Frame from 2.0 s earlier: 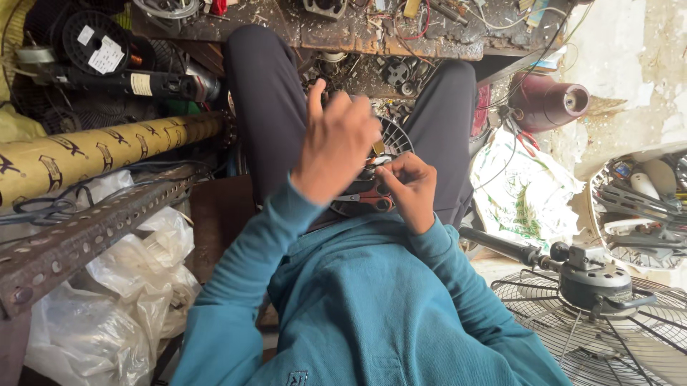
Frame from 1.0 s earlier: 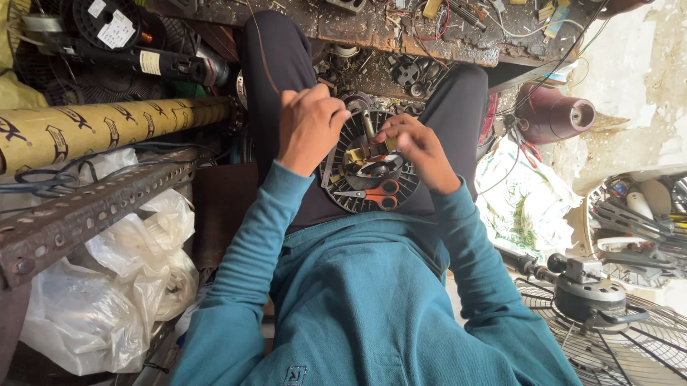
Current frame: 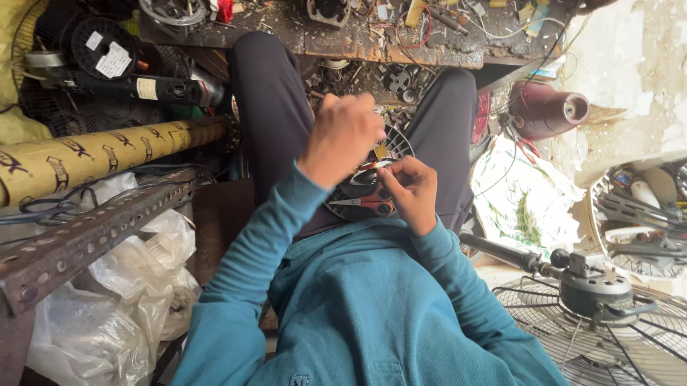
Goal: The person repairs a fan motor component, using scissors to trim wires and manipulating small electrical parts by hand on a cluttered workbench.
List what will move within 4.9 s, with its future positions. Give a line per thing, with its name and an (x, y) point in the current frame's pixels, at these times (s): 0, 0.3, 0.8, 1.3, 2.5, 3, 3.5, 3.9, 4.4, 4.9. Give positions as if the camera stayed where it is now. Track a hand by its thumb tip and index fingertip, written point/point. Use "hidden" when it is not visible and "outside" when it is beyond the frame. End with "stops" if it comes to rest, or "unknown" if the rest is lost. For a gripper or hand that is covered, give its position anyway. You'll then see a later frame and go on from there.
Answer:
thin copper wire: (301, 84) (281, 69) (288, 81) (278, 125) (279, 128) (289, 71) (232, 92) (266, 131) (274, 81) (260, 112)
fan motor stator with shaft: (376, 154) (364, 154) (361, 155) (360, 152) (358, 149) (375, 157) (359, 157) (360, 155) (360, 156) (353, 151)
left hand: (381, 131)/(373, 132) (355, 132)/(348, 128) (341, 126)/(334, 126) (375, 223)/(373, 204) (363, 192)/(362, 185) (371, 129)/(366, 132) (331, 142)/(321, 148) (359, 205)/(356, 194) (351, 122)/(341, 116) (363, 204)/(358, 192)
right hand: (380, 170)/(386, 176) (388, 140)/(377, 140) (371, 164)/(376, 139) (384, 148)/(384, 135) (388, 133)/(377, 134) (379, 174)/(383, 180) (387, 121)/(364, 140) (366, 195)/(360, 182) (380, 165)/(381, 166) (386, 130)/(370, 141)

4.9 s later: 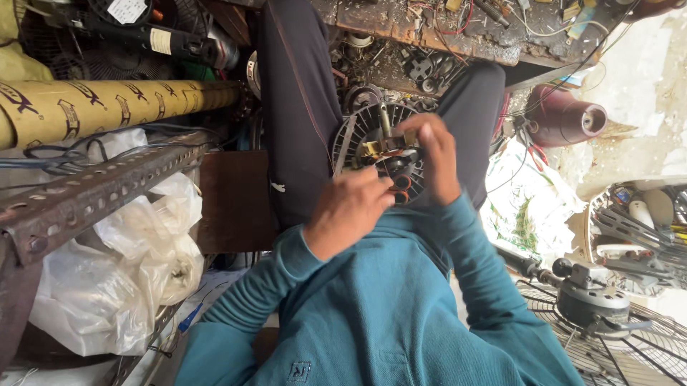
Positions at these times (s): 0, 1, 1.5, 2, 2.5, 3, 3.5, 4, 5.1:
thin copper wire: (301, 91) (288, 53) (298, 110) (314, 38) (306, 93) (317, 96) (333, 55) (275, 85) (288, 53)
left hand: (394, 199)/(389, 187) (367, 122)/(357, 124) (382, 207)/(376, 200) (385, 108)/(374, 103) (387, 191)/(381, 191) (393, 204)/(386, 203) (416, 125)/(415, 107) (365, 141)/(361, 143) (362, 118)/(355, 114)
right hand: (425, 127)/(404, 136) (415, 130)/(394, 140) (389, 189)/(386, 176) (416, 148)/(420, 151) (418, 127)/(401, 131) (385, 196)/(386, 181) (402, 165)/(407, 163) (419, 121)/(393, 134) (424, 161)/(400, 166)

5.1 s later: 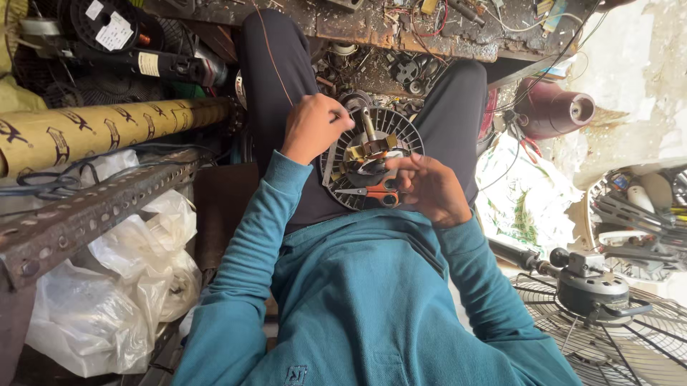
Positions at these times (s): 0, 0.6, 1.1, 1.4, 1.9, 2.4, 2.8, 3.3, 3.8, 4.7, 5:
thin copper wire: (274, 64) (261, 103) (302, 79) (309, 71) (294, 64) (273, 70) (275, 111) (312, 85) (306, 55) (278, 96) (291, 102)
fan motor stator with shaft: (372, 148) (371, 148) (376, 147) (373, 151) (371, 150) (364, 153) (367, 150) (387, 147) (376, 152) (372, 145) (372, 151)
left hand: (352, 122)/(345, 118) (352, 167)/(343, 176) (386, 187)/(381, 187) (391, 129)/(382, 121) (357, 136)/(346, 132) (343, 116)/(331, 119) (362, 207)/(358, 198) (381, 168)/(376, 169) (382, 114)/(372, 109) (371, 206)/(368, 200) (375, 211)/(375, 206)
right hand: (417, 159)/(393, 167) (397, 115)/(373, 135) (389, 180)/(389, 172) (390, 163)/(390, 165) (403, 142)/(389, 141) (399, 129)/(369, 143) (404, 112)/(372, 129) (389, 172)/(392, 173) (388, 171)/(393, 177) (384, 191)/(379, 180) (382, 192)/(378, 177)

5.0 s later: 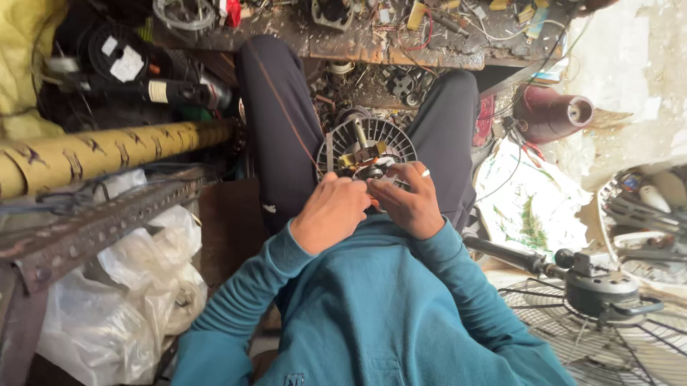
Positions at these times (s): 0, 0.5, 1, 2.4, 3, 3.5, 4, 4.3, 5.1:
thin copper wire: (283, 113) (307, 97) (310, 91) (296, 99) (256, 84) (270, 102) (297, 72) (276, 78) (264, 70)
fan motor stator with shaft: (365, 155) (384, 158) (377, 159) (367, 155) (363, 156) (364, 148) (362, 151) (365, 154) (358, 152)
left hand: (370, 213)/(369, 208) (382, 153)/(373, 154) (387, 149)/(376, 142) (376, 182)/(367, 187) (342, 134)/(335, 135) (368, 205)/(367, 200) (366, 125)/(359, 122) (357, 142)/(351, 135) (343, 120)/(336, 119)
right hand: (376, 194)/(370, 180) (378, 176)/(382, 179) (370, 170)/(376, 170) (379, 188)/(382, 179) (393, 124)/(369, 142) (372, 191)/(367, 178) (390, 160)/(388, 163) (396, 120)/(372, 141) (363, 157)/(362, 142)

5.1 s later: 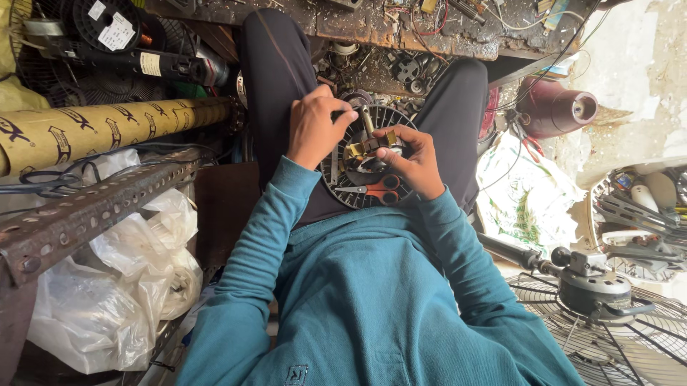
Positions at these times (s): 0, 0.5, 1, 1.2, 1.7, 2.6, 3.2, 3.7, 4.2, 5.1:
thin copper wire: (279, 56) (293, 98) (310, 77) (311, 58) (282, 58) (288, 111) (297, 62) (296, 62) (257, 98) (276, 96)
fan motor stator with shaft: (371, 147) (373, 147) (393, 153) (376, 147) (373, 145) (376, 142) (375, 143) (373, 143) (370, 150) (369, 151)
left hand: (357, 113)/(350, 111) (379, 197)/(377, 186) (388, 152)/(385, 150) (381, 104)/(369, 107) (369, 110)/(362, 108) (375, 198)/(373, 192) (388, 107)/(380, 101) (373, 101)/(368, 99) (333, 135)/(329, 141) (377, 199)/(381, 185)
right hand: (377, 152)/(376, 137) (397, 125)/(376, 134) (388, 169)/(389, 171) (389, 162)/(391, 169) (377, 153)/(387, 125) (380, 184)/(376, 170) (391, 158)/(395, 163) (386, 155)/(390, 160) (404, 116)/(375, 139) (386, 156)/(393, 142)

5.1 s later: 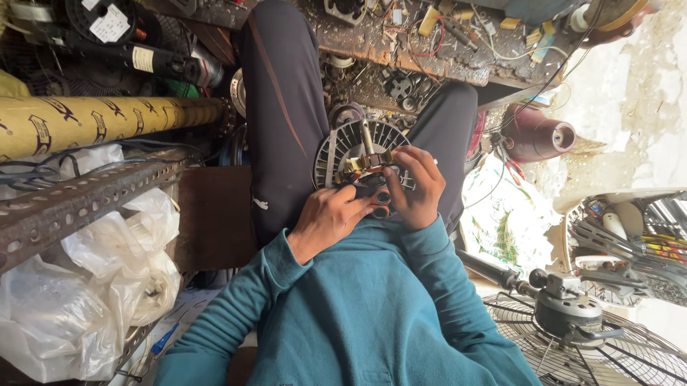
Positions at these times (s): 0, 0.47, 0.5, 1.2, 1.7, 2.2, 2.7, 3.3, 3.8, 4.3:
thin copper wire: (280, 99) (280, 86) (280, 89) (286, 89) (297, 71) (283, 103) (317, 87) (328, 66) (289, 104) (334, 76)
fan motor stator with shaft: (370, 162) (370, 171) (371, 172) (426, 228) (427, 205) (394, 169) (377, 172) (381, 165) (384, 162) (387, 163)
left hand: (375, 210)/(380, 197) (377, 222)/(373, 212) (376, 223)/(373, 211) (378, 240)/(354, 249) (389, 238)/(395, 230) (380, 221)/(373, 217) (392, 149)/(383, 144) (365, 123)/(359, 123) (378, 216)/(377, 207) (408, 134)/(401, 130)
right hand: (388, 168)/(396, 154) (390, 174)/(391, 159) (390, 174)/(391, 159) (445, 239)/(460, 237) (418, 224)/(419, 227) (387, 201)/(391, 195) (386, 186)/(386, 189) (428, 137)/(393, 153) (395, 175)/(400, 171) (397, 176)/(399, 183)

